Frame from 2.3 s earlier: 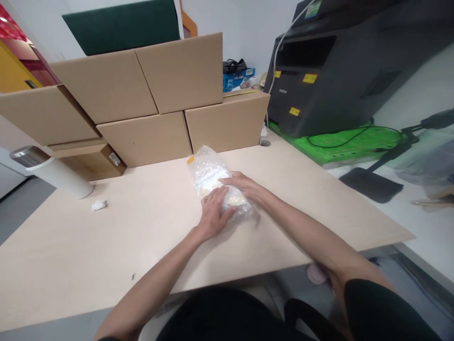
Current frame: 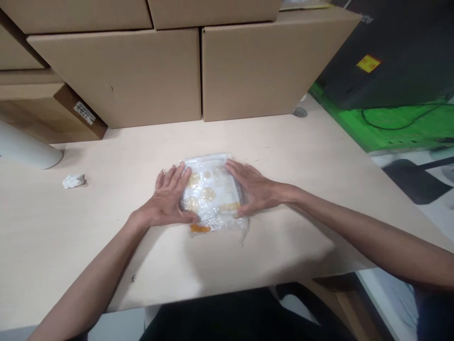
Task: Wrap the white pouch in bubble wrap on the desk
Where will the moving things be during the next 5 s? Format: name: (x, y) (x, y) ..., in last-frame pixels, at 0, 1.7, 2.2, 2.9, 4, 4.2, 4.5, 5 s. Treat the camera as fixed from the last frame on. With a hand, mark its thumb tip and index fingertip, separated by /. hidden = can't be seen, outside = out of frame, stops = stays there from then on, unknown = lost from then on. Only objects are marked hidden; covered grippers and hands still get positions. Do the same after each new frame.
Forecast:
white pouch with yellow circles: (211, 188) (152, 202) (159, 219) (161, 222) (138, 214) (136, 215) (134, 216) (150, 232)
clear bubble wrap sheet: (214, 195) (189, 206) (204, 216) (190, 216) (210, 202) (200, 203) (204, 196) (164, 218)
left hand: (199, 219)/(192, 169) (120, 216)/(125, 208) (140, 247)/(101, 232) (112, 249)/(114, 244) (102, 232)/(106, 236) (102, 232)/(105, 237) (100, 233)/(92, 229) (98, 256)/(144, 223)
right hand: (233, 216)/(222, 164) (256, 166)/(261, 154) (256, 164)/(256, 164) (242, 181)/(247, 173) unknown

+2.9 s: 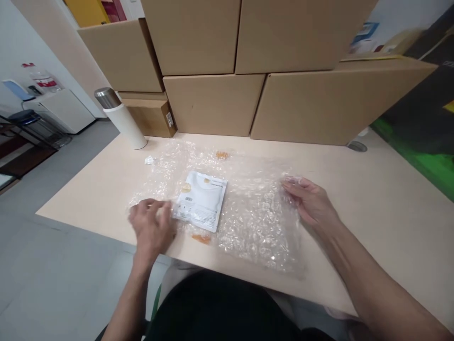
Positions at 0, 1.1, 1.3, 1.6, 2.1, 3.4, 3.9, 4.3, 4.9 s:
white pouch with yellow circles: (201, 201) (183, 191) (183, 192) (181, 191) (199, 199) (258, 188) (256, 188) (257, 190) (264, 201)
clear bubble wrap sheet: (227, 201) (244, 198) (235, 197) (240, 192) (217, 187) (259, 172) (259, 174) (260, 175) (267, 211)
left hand: (168, 205)/(166, 204) (159, 194)/(159, 200) (159, 194)/(159, 200) (159, 195)/(153, 191) (179, 192)/(199, 189) (275, 203)/(276, 187) (278, 211)/(279, 196) (278, 210)/(277, 191) (214, 160)/(253, 172)

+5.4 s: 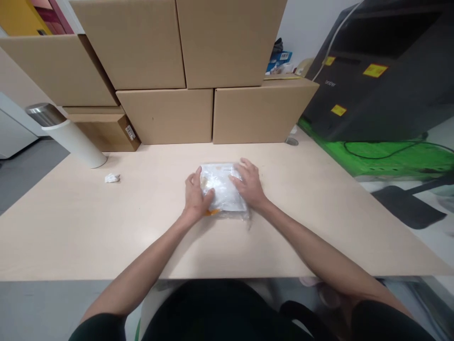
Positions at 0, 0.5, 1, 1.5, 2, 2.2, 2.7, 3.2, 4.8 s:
white pouch with yellow circles: (223, 188) (221, 192) (220, 194) (220, 195) (219, 189) (227, 191) (220, 185) (165, 198) (178, 212)
clear bubble wrap sheet: (225, 192) (224, 195) (223, 194) (222, 194) (222, 191) (229, 195) (228, 189) (197, 194) (206, 206)
left hand: (212, 189)/(199, 169) (212, 206)/(208, 173) (207, 213)/(205, 170) (204, 213)/(205, 171) (208, 207)/(204, 170) (220, 212)/(220, 182) (210, 204)/(212, 181) (161, 213)/(140, 202) (117, 224)/(113, 212)
right hand: (229, 176)/(233, 165) (232, 209)/(229, 171) (236, 211)/(230, 172) (240, 214)/(231, 172) (236, 208)/(238, 172) (246, 185)/(245, 172) (242, 180)/(243, 172) (248, 171)/(255, 159) (244, 180)/(251, 178)

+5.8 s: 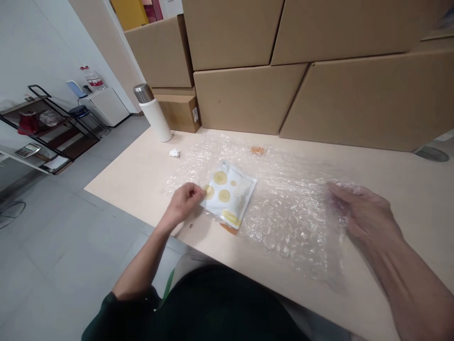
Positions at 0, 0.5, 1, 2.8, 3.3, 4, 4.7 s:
white pouch with yellow circles: (228, 193) (198, 179) (193, 182) (230, 189) (231, 198) (291, 205) (282, 207)
clear bubble wrap sheet: (262, 199) (261, 198) (261, 199) (260, 188) (261, 195) (300, 198) (294, 199)
left hand: (204, 192)/(199, 198) (176, 180)/(174, 185) (171, 187)/(171, 191) (244, 211)/(246, 207) (218, 190)/(210, 176) (326, 258)/(326, 222) (302, 251)/(308, 227)

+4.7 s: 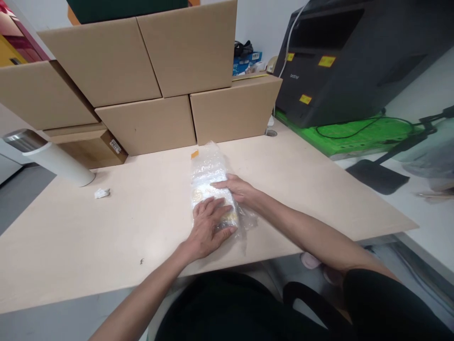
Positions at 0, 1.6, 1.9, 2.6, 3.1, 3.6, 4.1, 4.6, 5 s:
white pouch with yellow circles: (214, 202) (205, 195) (206, 192) (204, 195) stops
clear bubble wrap sheet: (216, 192) (210, 203) (210, 199) (208, 201) stops
left hand: (233, 228)/(232, 208) (194, 190)/(183, 180) unknown
right hand: (210, 182)/(214, 178) (208, 176)/(214, 170) (208, 195)/(209, 174) (221, 210)/(215, 176) (223, 215)/(215, 178) (220, 208)/(219, 190) (225, 210)/(217, 186) (227, 216)/(216, 196) (224, 213)/(215, 195)

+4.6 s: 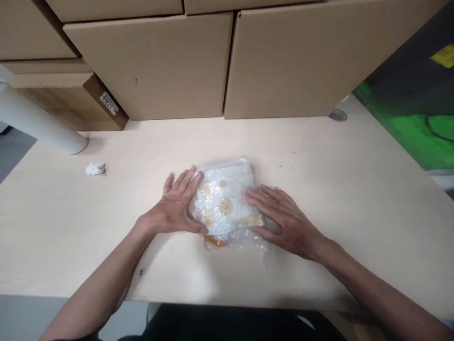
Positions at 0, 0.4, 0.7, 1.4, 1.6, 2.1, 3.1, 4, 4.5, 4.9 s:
white pouch with yellow circles: (226, 198) (224, 196) (223, 197) (218, 198) (203, 206) (212, 223) (192, 214) (197, 210) (151, 208) (143, 207)
clear bubble wrap sheet: (228, 206) (227, 203) (227, 204) (220, 207) (207, 210) (221, 224) (231, 202) (220, 195) (221, 198) (222, 201)
left hand: (206, 233)/(203, 172) (206, 230)/(201, 170) (210, 234)/(205, 173) (196, 195)/(187, 192) (171, 184)/(186, 186) (190, 189)/(171, 158) (201, 258)/(196, 215) (166, 229)/(167, 234) (124, 222)/(122, 235) (116, 219)/(115, 229)
right hand: (252, 228)/(241, 198) (249, 226)/(240, 197) (250, 225)/(242, 197) (245, 200)/(240, 182) (236, 200)/(227, 182) (221, 210)/(218, 197) (262, 190)/(259, 176) (265, 187)/(267, 178) stops

